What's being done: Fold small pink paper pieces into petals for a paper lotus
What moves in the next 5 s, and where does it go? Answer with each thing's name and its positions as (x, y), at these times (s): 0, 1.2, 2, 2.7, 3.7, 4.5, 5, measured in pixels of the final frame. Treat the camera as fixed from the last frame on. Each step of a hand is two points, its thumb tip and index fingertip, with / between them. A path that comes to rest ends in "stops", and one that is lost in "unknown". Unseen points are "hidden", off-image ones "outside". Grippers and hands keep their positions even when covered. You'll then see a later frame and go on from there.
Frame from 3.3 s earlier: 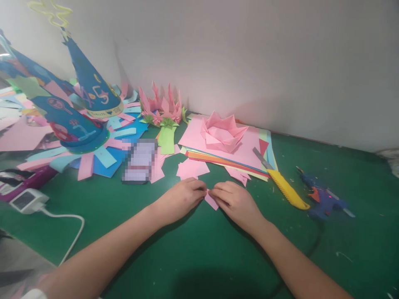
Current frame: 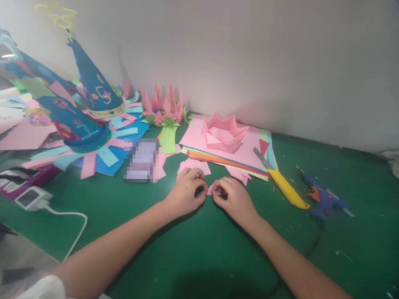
left hand: (204, 191)/(206, 192) (206, 202)/(210, 206) (209, 207)/(219, 208) (211, 210)/(223, 206) (212, 209)/(222, 202) stops
right hand: (215, 190)/(215, 194) (217, 186)/(215, 190) (226, 186)/(220, 185) (226, 187)/(225, 177) (224, 187)/(226, 175) (224, 189)/(218, 182) (223, 189)/(218, 183)

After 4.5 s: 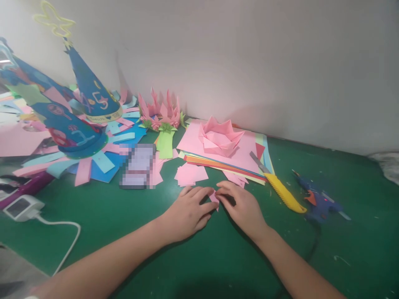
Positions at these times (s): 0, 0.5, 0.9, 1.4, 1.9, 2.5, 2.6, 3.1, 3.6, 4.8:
left hand: (210, 213)/(218, 207) (210, 215)/(218, 207) (211, 214)/(215, 208) (211, 214)/(221, 206) (210, 214)/(221, 205) (210, 214)/(219, 206) (210, 214)/(220, 205) (210, 214)/(219, 205) (211, 214)/(220, 206) (198, 198)/(210, 200)
right hand: (221, 194)/(215, 187) (221, 194)/(215, 188) (222, 198)/(216, 201) (221, 195)/(218, 198) (219, 195)/(215, 195) (221, 196)/(214, 196) (221, 196)/(214, 197) (222, 196)/(215, 199) (223, 195)/(220, 202) (220, 204)/(211, 197)

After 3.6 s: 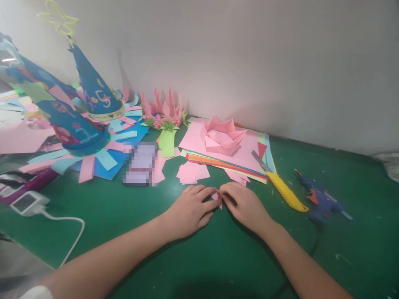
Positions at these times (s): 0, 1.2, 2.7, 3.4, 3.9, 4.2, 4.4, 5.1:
small pink paper piece: (216, 198) (214, 197) (215, 190) stops
left hand: (212, 212)/(221, 205) (200, 196)/(212, 198) (203, 201)/(213, 202) (203, 202)/(214, 203) (202, 202)/(217, 200) (203, 200)/(215, 202) (203, 199)/(214, 202) (216, 198)/(210, 198)
right hand: (225, 193)/(222, 200) (222, 202)/(213, 195) (218, 193)/(219, 198) (217, 191)/(218, 196) (217, 191)/(218, 195) (217, 197)/(214, 199) (217, 200)/(212, 201) (218, 196)/(213, 198)

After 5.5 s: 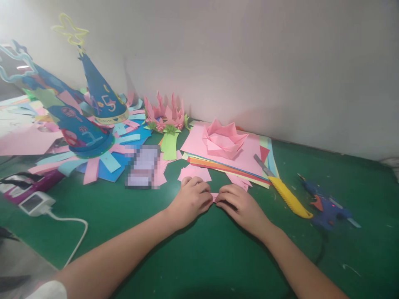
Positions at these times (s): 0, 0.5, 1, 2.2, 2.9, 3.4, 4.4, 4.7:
left hand: (213, 199)/(210, 202) (212, 198)/(209, 200) (211, 198)/(208, 200) (211, 197)/(210, 198) (210, 196)/(210, 198) (213, 199)/(207, 195) (217, 193)/(214, 195) (216, 193)/(213, 196)
right hand: (218, 202)/(216, 203) (218, 197)/(216, 202) (218, 198)/(218, 201) (220, 198)/(217, 200) (218, 198)/(214, 195) (218, 197)/(213, 198) (216, 193)/(218, 195) (216, 194)/(218, 197)

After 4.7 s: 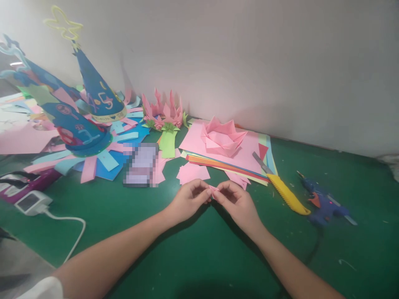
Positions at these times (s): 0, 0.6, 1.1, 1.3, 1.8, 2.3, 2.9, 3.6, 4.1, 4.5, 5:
small pink paper piece: (213, 192) (212, 196) (212, 199) (212, 200) (212, 201) (213, 202) (211, 200) (212, 197) (212, 199) (213, 200) (214, 202)
left hand: (215, 191)/(211, 194) (216, 194)/(210, 196) (216, 195)/(211, 200) (216, 196)/(211, 200) (217, 197)/(211, 200) (216, 193)/(212, 201) (213, 188)/(210, 201) (214, 196)/(212, 199) (216, 197)/(214, 203) (217, 197)/(214, 202) (216, 198)/(212, 196)
right hand: (214, 192)/(217, 195) (214, 191)/(216, 199) (214, 193)/(215, 200) (213, 193)/(214, 201) (214, 194)/(213, 198) (215, 197)/(212, 198) (215, 201)/(209, 201) (214, 194)/(215, 198) (213, 194)/(215, 199) (213, 195)/(217, 200) (214, 195)/(218, 201)

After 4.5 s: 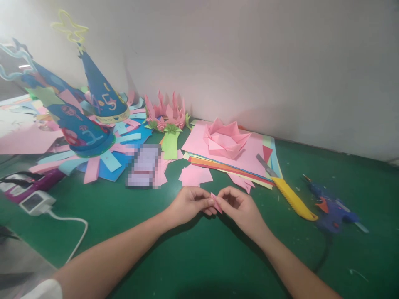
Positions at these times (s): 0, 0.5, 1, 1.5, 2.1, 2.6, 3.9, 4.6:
small pink paper piece: (216, 203) (217, 205) (216, 204) (213, 207) (218, 201) (219, 193) stops
left hand: (220, 201)/(217, 205) (219, 201)/(214, 199) (218, 200)/(210, 201) (207, 207)/(209, 209) (219, 202)/(213, 205) (215, 191)/(211, 197) (221, 200)/(213, 201) (213, 200)/(210, 201)
right hand: (216, 198)/(219, 203) (217, 198)/(221, 204) (216, 199)/(216, 204) (216, 207)/(218, 212) (219, 197)/(218, 202) (218, 196)/(216, 199) (219, 198)/(222, 200) (220, 197)/(225, 191)

